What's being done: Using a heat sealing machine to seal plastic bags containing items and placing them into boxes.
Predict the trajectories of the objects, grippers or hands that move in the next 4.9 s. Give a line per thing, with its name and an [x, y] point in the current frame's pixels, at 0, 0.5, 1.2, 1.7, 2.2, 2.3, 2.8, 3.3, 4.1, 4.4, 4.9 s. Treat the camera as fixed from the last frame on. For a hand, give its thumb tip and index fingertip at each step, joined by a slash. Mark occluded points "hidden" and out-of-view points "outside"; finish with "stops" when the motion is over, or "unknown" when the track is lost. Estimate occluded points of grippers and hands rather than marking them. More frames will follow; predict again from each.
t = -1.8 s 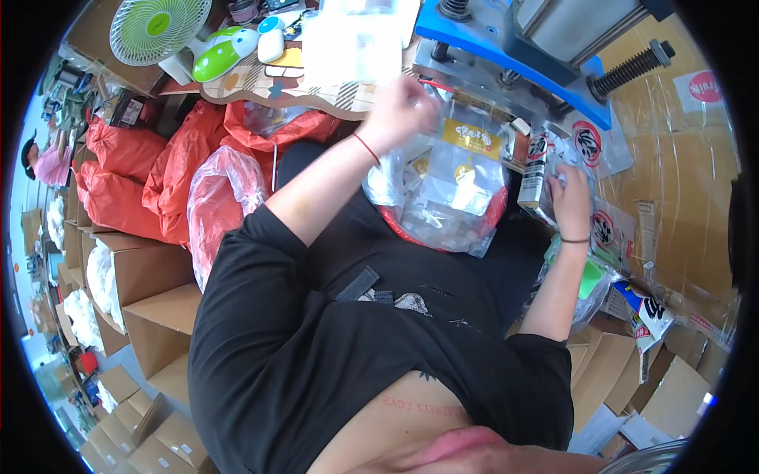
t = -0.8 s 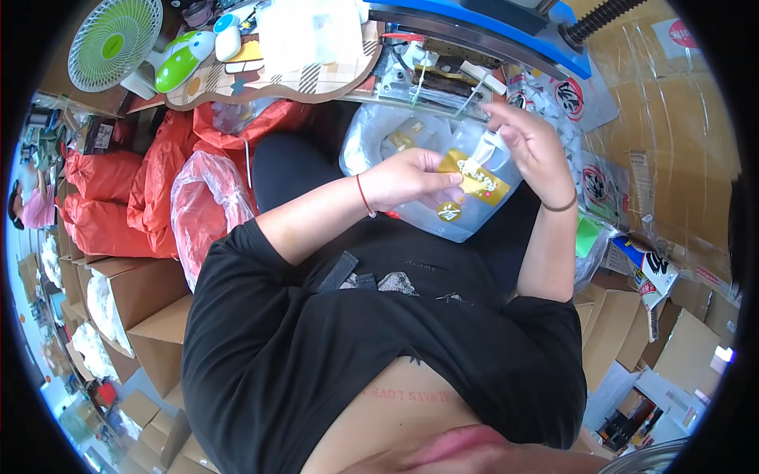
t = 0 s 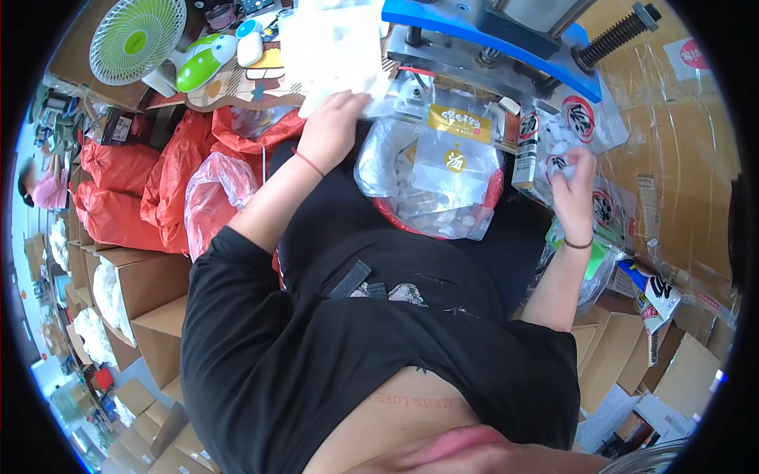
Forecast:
clear pouch with gold label: [346, 85] [469, 167] [456, 138] [453, 142] hidden hidden hidden hidden hidden hidden hidden
clear pouch with gold label: hidden hidden hidden [358, 78] [449, 153] [451, 158] [471, 174] [475, 216] [455, 144] [455, 144] hidden
clear pouch with gold label: hidden hidden hidden hidden hidden hidden hidden hidden [330, 45] [351, 80] [464, 182]
white plastic spout: [566, 172] [507, 133] hidden hidden hidden hidden hidden hidden hidden hidden hidden
white plastic spout: hidden hidden hidden [555, 154] [513, 140] [523, 139] [527, 149] [508, 171] hidden hidden hidden
white plastic spout: hidden hidden hidden hidden hidden hidden hidden hidden [534, 167] [525, 160] [489, 141]
left hand: [369, 114]/[364, 88] [449, 175]/[446, 169] [447, 122]/[447, 122] [360, 108]/[359, 91] [428, 160]/[429, 163] [435, 160]/[437, 166] [451, 181]/[449, 181] [467, 205]/[472, 212] [381, 58]/[359, 42] [368, 109]/[365, 94] [452, 170]/[450, 177]
right hand: [564, 161]/[569, 150] [499, 137]/[502, 127] [542, 167]/[543, 151] [557, 163]/[556, 152] [523, 131]/[517, 129] [532, 130]/[523, 128] [534, 128]/[524, 138] [507, 154]/[516, 162] [534, 167]/[535, 151] [525, 162]/[523, 149] [507, 137]/[503, 133]

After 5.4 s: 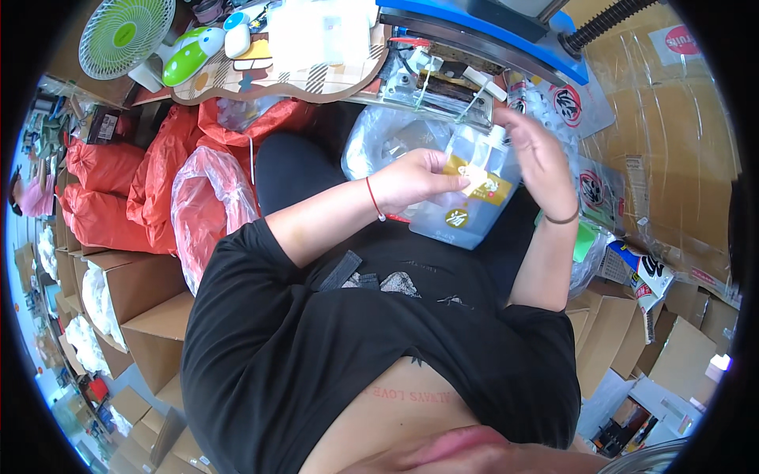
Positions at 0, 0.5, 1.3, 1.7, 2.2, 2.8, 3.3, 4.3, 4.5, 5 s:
clear pouch with gold label: [470, 193] [445, 128] hidden hidden hidden hidden hidden hidden hidden hidden
clear pouch with gold label: hidden hidden [446, 157] [452, 142] [440, 185] [451, 193] [450, 195] [444, 131] [444, 131] hidden
clear pouch with gold label: hidden hidden hidden hidden hidden hidden hidden [356, 74] [425, 126] [450, 152]
white plastic spout: hidden hidden [476, 109] [464, 91] [466, 146] [481, 161] [482, 144] hidden hidden hidden
white plastic spout: hidden hidden hidden hidden hidden hidden hidden [526, 137] [470, 122] [470, 110]
left hand: [469, 181]/[473, 184] [402, 73]/[385, 64] [438, 163]/[440, 164] [451, 146]/[457, 141] [436, 194]/[443, 191] [448, 195]/[450, 196] [448, 198]/[454, 198] [356, 104]/[354, 83] [399, 130]/[396, 134] [455, 166]/[460, 165]
right hand: [512, 131]/[508, 121] [538, 146]/[541, 127] [487, 113]/[483, 109] [534, 136]/[540, 126] [535, 145]/[541, 131] [489, 158]/[482, 149] [513, 143]/[510, 127] [527, 137]/[526, 130] [477, 120]/[472, 119] [535, 127]/[538, 115]

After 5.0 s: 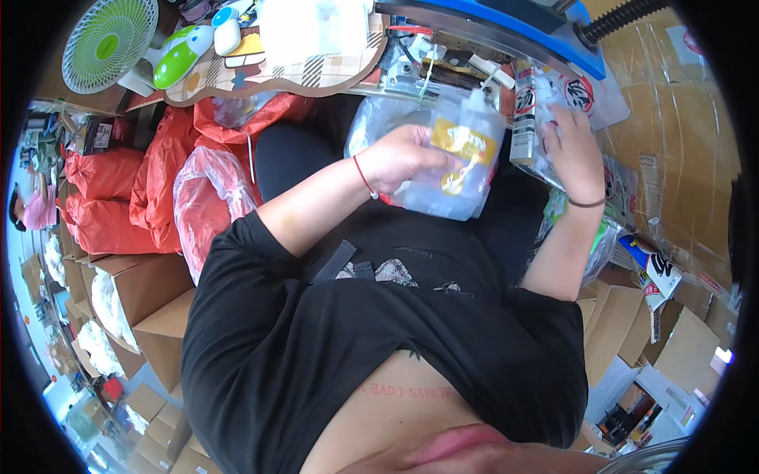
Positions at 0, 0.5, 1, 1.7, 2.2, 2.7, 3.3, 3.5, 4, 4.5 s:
clear pouch with gold label: [458, 156] [454, 112] [454, 112] hidden hidden hidden hidden hidden hidden hidden
clear pouch with gold label: hidden [317, 25] [432, 121] [452, 120] [421, 106] [392, 117] hidden hidden hidden hidden
white plastic spout: hidden [559, 136] [480, 107] hidden hidden hidden hidden hidden hidden hidden
large clear plastic bag: [588, 258] [588, 258] [588, 258] [588, 258] [588, 258] [547, 231] [537, 226] [550, 233] [587, 293] [593, 257]
left hand: [462, 160]/[467, 158] [365, 60]/[345, 38] [411, 132]/[405, 127] [450, 110]/[457, 108] [418, 101]/[425, 99] [382, 136]/[383, 122] [376, 169]/[385, 151] [388, 171]/[396, 154] [435, 240]/[463, 226] [416, 441]/[463, 433]
right hand: [546, 118]/[549, 105] [558, 143]/[561, 133] [482, 100]/[478, 106] [506, 152]/[510, 150] [518, 269]/[525, 272] [562, 211]/[565, 210] [567, 199]/[565, 198] [589, 223]/[584, 218] [569, 340]/[570, 344] [500, 172]/[501, 149]

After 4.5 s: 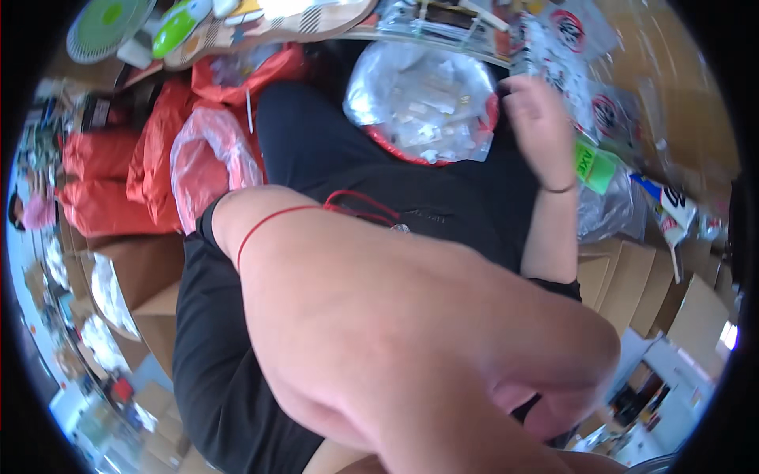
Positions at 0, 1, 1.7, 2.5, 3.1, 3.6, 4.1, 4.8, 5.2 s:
clear pouch with gold label: hidden [422, 46] [477, 109] [455, 64] hidden hidden hidden hidden hidden
clear pouch with gold label: hidden hidden hidden [340, 4] [473, 95] [455, 54] [457, 55] hidden hidden
clear pouch with gold label: hidden hidden hidden hidden hidden hidden [381, 9] [483, 90] [465, 47]
white plastic spout: hidden [566, 84] [502, 53] hidden hidden hidden hidden hidden hidden
white plastic spout: hidden hidden hidden [554, 74] [505, 53] hidden hidden hidden hidden
white plastic spout: hidden hidden hidden hidden hidden [526, 70] [526, 60] [511, 53] [468, 2]
left hand: [454, 368]/[520, 346] [397, 47]/[396, 49] [472, 102]/[477, 108] [348, 15]/[345, 8] [464, 89]/[467, 93] [439, 34]/[439, 36] [359, 33]/[364, 28] [475, 104]/[483, 113] [459, 58]/[463, 59]
right hand: [508, 100]/[507, 82] [551, 75]/[551, 61] [539, 39]/[537, 42] [559, 73]/[558, 77] [503, 36]/[502, 39] [522, 78]/[523, 64] [520, 74]/[525, 66] [511, 53]/[510, 59] [541, 74]/[545, 68]

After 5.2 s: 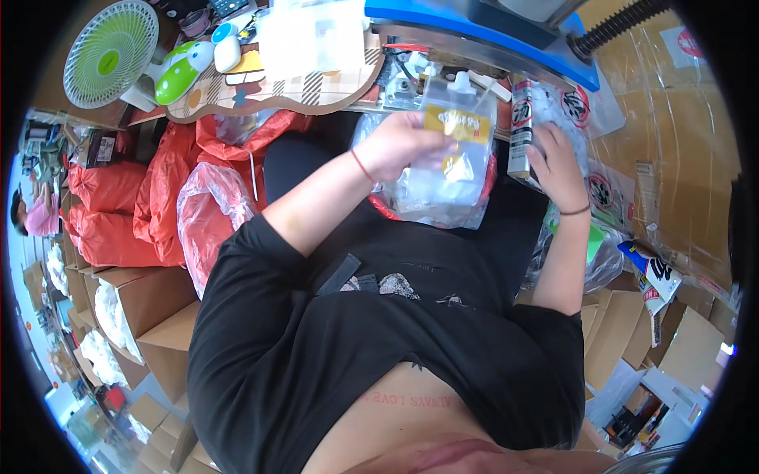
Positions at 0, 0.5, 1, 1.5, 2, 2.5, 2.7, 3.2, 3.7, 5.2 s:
clear pouch with gold label: [454, 142] [433, 157] [433, 157] [433, 157] [433, 157] [433, 157] [433, 157] [433, 157] hidden hidden
clear pouch with gold label: hidden [335, 71] [448, 153] [470, 211] [474, 213] [479, 202] [479, 202] [480, 212] [451, 135] [427, 156]
white plastic spout: [461, 83] [462, 96] [462, 110] hidden hidden hidden hidden hidden hidden hidden
white plastic spout: hidden [558, 165] [499, 118] [512, 169] [522, 151] [520, 145] [517, 166] [513, 166] hidden hidden
left hand: [450, 138]/[454, 135] [357, 105]/[352, 76] [434, 157]/[426, 159] [467, 186]/[473, 196] [470, 196]/[473, 203] [474, 190]/[473, 199] [477, 179]/[475, 194] [479, 197]/[484, 200] [445, 120]/[445, 112] [470, 201]/[478, 201]
right hand: [533, 144]/[538, 134] [551, 166]/[552, 156] [511, 127]/[504, 112] [515, 173]/[504, 161] [519, 164]/[509, 150] [529, 153]/[523, 141] [525, 177]/[517, 164] [521, 167]/[514, 153] [554, 142]/[559, 124] [516, 141]/[505, 137]

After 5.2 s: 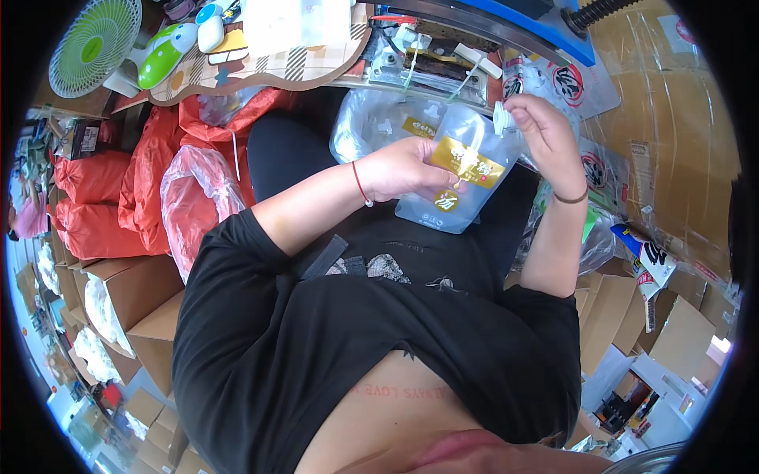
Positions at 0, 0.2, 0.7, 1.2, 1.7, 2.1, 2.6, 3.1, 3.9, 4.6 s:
clear pouch with gold label: [459, 173] [460, 179] [432, 145] [434, 110] [431, 116] [431, 116] hidden hidden hidden hidden
clear pouch with gold label: hidden hidden hidden hidden [299, 18] [368, 85] [453, 165] [442, 117] [433, 117] [433, 117]
clear pouch with gold label: hidden hidden hidden hidden hidden hidden hidden hidden [389, 90] [456, 174]
white plastic spout: [502, 117] [491, 123] [446, 84] [442, 50] [441, 51] [441, 52] hidden hidden hidden hidden
white plastic spout: hidden hidden hidden hidden hidden hidden [487, 117] [456, 56] hidden hidden
white plastic spout: hidden hidden hidden hidden hidden hidden hidden hidden [469, 129] [492, 122]
left hand: [461, 175]/[469, 176] [460, 177]/[468, 178] [433, 149]/[442, 143] [431, 95]/[439, 91] [326, 44]/[316, 19] [351, 94]/[356, 87] [442, 164]/[445, 165] [440, 117]/[447, 115] [365, 96]/[369, 95] [457, 169]/[462, 172]
right hand: [509, 115]/[497, 111] [503, 123]/[491, 116] [507, 201]/[512, 205] [466, 150]/[485, 128] [487, 168]/[482, 150] [539, 129]/[543, 124] [498, 118]/[495, 103] [537, 127]/[537, 108] [490, 111]/[491, 107] [499, 106]/[492, 101]

